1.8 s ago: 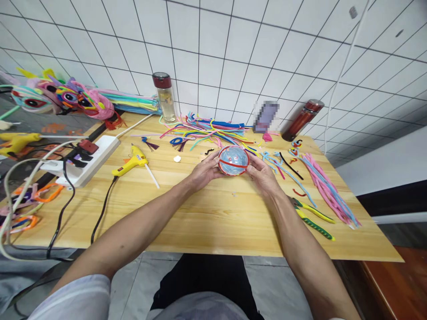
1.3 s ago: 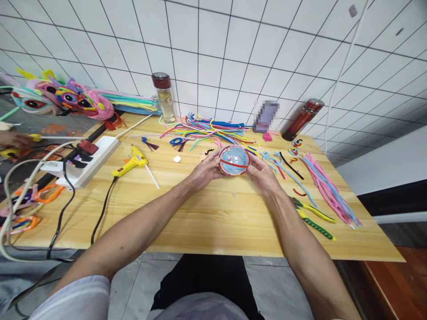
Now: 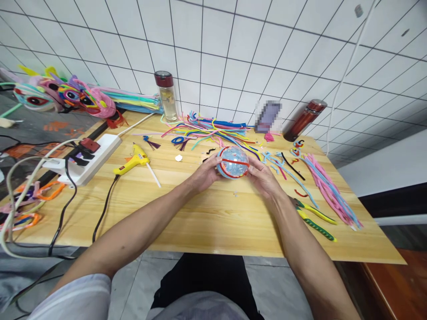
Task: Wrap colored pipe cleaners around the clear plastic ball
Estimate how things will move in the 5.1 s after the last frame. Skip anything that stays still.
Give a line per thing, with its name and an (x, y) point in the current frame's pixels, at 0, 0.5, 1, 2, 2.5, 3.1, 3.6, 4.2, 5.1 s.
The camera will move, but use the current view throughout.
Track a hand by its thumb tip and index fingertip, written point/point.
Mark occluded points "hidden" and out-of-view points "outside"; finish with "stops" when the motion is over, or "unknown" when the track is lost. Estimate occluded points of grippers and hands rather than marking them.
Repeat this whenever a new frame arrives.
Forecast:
left hand: (223, 158)/(229, 153) (223, 159)/(224, 154) (225, 159)/(230, 155) (232, 169)/(227, 151) (231, 167)/(229, 151) (231, 167)/(228, 153) (230, 165)/(228, 154) (221, 157)/(225, 151) (218, 157)/(224, 152)
right hand: (246, 166)/(241, 157) (244, 169)/(244, 162) (243, 168)/(240, 168) (246, 169)/(241, 169) (245, 170)/(240, 170) (245, 170)/(240, 170) (242, 169)/(237, 169) (248, 164)/(245, 164) (248, 166)/(246, 166)

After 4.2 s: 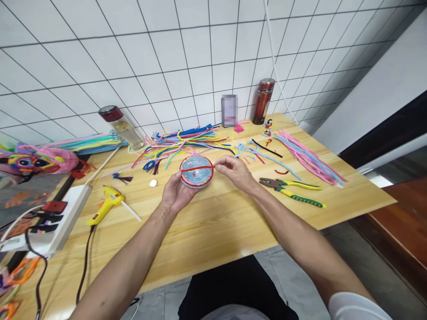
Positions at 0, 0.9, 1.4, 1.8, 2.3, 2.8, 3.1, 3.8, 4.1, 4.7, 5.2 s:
red pipe cleaner: (202, 167) (200, 170) (200, 171) (200, 174) (201, 175) (201, 175) (202, 176) (202, 175) (202, 174) (200, 181) (199, 188)
left hand: (185, 170)/(192, 161) (183, 171)/(191, 162) (183, 172)/(192, 163) (183, 173)/(192, 163) (184, 174)/(193, 164) (184, 175)/(195, 166) (184, 177)/(196, 164) (185, 177)/(197, 163) (183, 175)/(195, 165) (182, 179)/(192, 165) (178, 184)/(192, 169)
right hand: (214, 167)/(214, 167) (214, 169)/(215, 169) (211, 171)/(215, 170) (211, 174)/(215, 170) (211, 175)/(216, 171) (212, 174)/(217, 171) (212, 174)/(217, 170) (212, 172)/(217, 169) (212, 171)/(216, 169) (210, 174)/(216, 170) (209, 179)/(214, 174)

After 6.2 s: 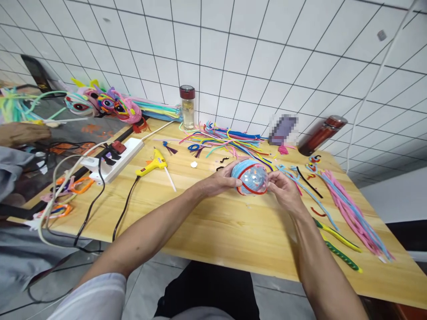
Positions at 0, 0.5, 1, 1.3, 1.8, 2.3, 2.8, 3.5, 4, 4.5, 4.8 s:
clear plastic ball wrapped in blue and red pipe cleaners: (250, 178) (242, 177) (227, 176) (225, 175) (227, 174) (227, 173) (231, 171) (238, 173) stops
red pipe cleaner: (256, 192) (248, 187) (243, 187) (243, 186) (243, 183) (241, 183) (248, 176) (255, 179) (256, 188) (259, 197) (259, 198)
left hand: (244, 185)/(252, 159) (233, 176)/(245, 164) (228, 175)/(236, 165) (227, 174)/(234, 165) (229, 173)/(236, 163) (230, 174)/(237, 164) (243, 178)/(239, 161) (257, 182)/(261, 172) (261, 189)/(260, 191) (263, 200)/(261, 204) (257, 199)/(258, 204)
right hand: (265, 182)/(267, 181) (262, 183)/(266, 181) (262, 185)/(264, 184) (262, 185)/(263, 184) (263, 184)/(261, 184) (260, 184)/(259, 184) (271, 181)/(268, 182) (265, 181)/(261, 181) (266, 190)/(262, 189) (267, 200)/(263, 201) (294, 217)/(294, 206)

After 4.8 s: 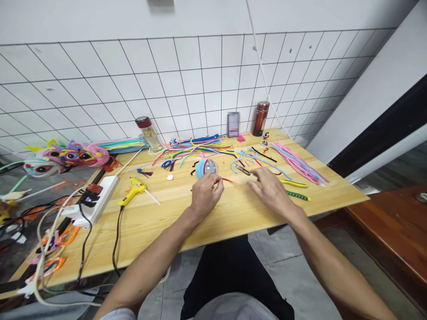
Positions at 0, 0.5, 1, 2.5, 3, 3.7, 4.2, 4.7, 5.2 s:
red pipe cleaner: (220, 179) (222, 178) (229, 165) (226, 145) (217, 143) (220, 146) (223, 148) stops
pliers with yellow and green handles: (286, 188) (279, 186) (280, 186) (248, 167) (229, 156) (229, 159) stops
left hand: (219, 180)/(222, 183) (218, 179)/(221, 182) (226, 167)/(228, 169) (219, 151)/(223, 149) (213, 147)/(216, 146) (216, 150)/(219, 150) (218, 152)/(222, 151) stops
right hand: (251, 182)/(249, 174) (282, 193)/(286, 182) (285, 190)/(286, 183) (242, 175)/(241, 164) (225, 165)/(224, 158) (222, 168)/(223, 162) (223, 168)/(224, 163) (225, 168)/(226, 166) (230, 168)/(232, 166)

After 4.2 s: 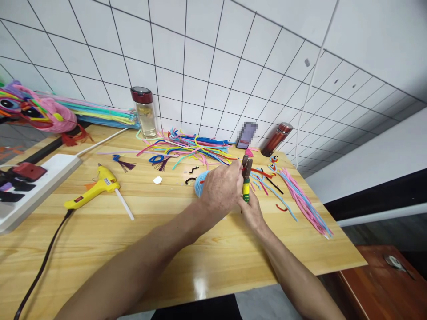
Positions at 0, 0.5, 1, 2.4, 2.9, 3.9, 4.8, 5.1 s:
pliers with yellow and green handles: (246, 184) (246, 185) (245, 186) (281, 214) (281, 214) (289, 215) stops
short red pipe cleaner offcut: hidden hidden hidden hidden hidden (270, 167) (321, 174) (265, 193)
left hand: (235, 172)/(239, 171) (236, 173)/(239, 173) (235, 173)/(237, 174) (235, 165)/(238, 166) (239, 172)/(241, 172) (247, 174)/(249, 177) (246, 184)/(246, 192) (249, 170)/(247, 176)
right hand: (232, 192)/(232, 183) (235, 192)/(234, 188) (239, 192)/(241, 190) (278, 222)/(276, 214) (281, 221)/(285, 213) (260, 166)/(255, 171) (311, 168)/(302, 179) (264, 191)/(270, 199)

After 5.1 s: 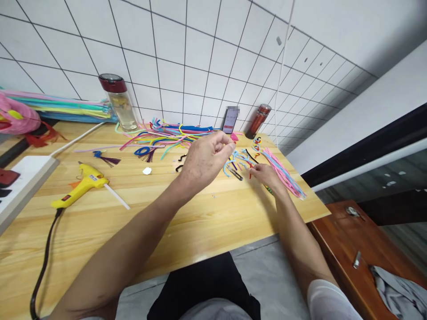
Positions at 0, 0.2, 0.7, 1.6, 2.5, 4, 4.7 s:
red pipe cleaner: (221, 150) (220, 150) (213, 159) (220, 140) (232, 145) (234, 148) (235, 147)
left hand: (231, 145)/(230, 152) (227, 134)/(225, 140) (232, 131)/(222, 135) (214, 128)/(207, 133) (234, 141)/(224, 147) (237, 147)/(227, 153) (237, 145)/(229, 150)
right hand: (249, 169)/(255, 175) (245, 165)/(247, 166) (212, 158)/(213, 160) (233, 147)/(232, 151) (240, 150)/(237, 148) (253, 145)/(252, 149) (257, 142)/(252, 144)

